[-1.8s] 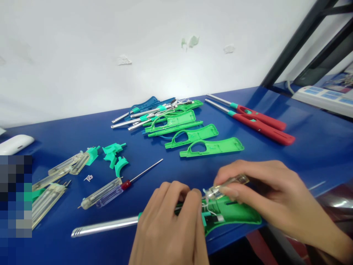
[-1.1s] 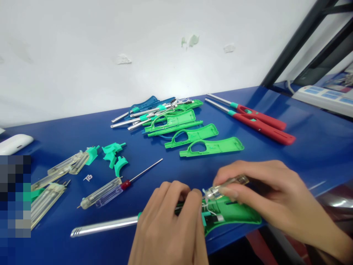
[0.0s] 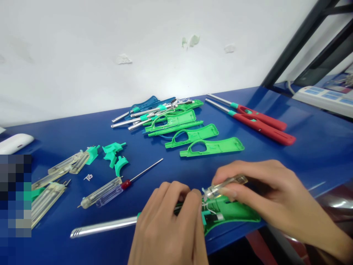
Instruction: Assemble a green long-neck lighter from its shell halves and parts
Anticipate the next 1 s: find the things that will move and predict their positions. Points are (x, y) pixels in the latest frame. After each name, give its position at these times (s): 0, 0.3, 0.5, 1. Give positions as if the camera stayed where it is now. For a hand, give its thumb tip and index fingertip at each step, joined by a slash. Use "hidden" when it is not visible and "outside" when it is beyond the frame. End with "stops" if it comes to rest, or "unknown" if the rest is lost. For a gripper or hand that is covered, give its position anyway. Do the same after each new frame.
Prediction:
left hand: (188, 205)/(200, 207) (185, 201)/(197, 193) (184, 200)/(195, 192) (182, 200)/(196, 192)
right hand: (214, 185)/(216, 191) (214, 193)/(211, 183) (214, 189)/(216, 186) (219, 195)/(219, 192)

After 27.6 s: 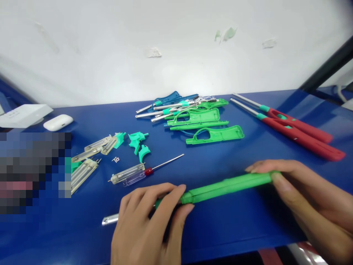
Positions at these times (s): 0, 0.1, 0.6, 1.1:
green lighter body with metal neck: (196, 198) (195, 197) (197, 202) (197, 212)
green shell half: (210, 188) (209, 188) (205, 195) (202, 205)
left hand: (179, 198)/(184, 187) (177, 199)/(185, 187) (181, 203)/(191, 191) (180, 210)/(191, 189)
right hand: (266, 181)/(253, 170) (266, 182)/(253, 172) (227, 208)/(213, 196) (230, 212)/(210, 211)

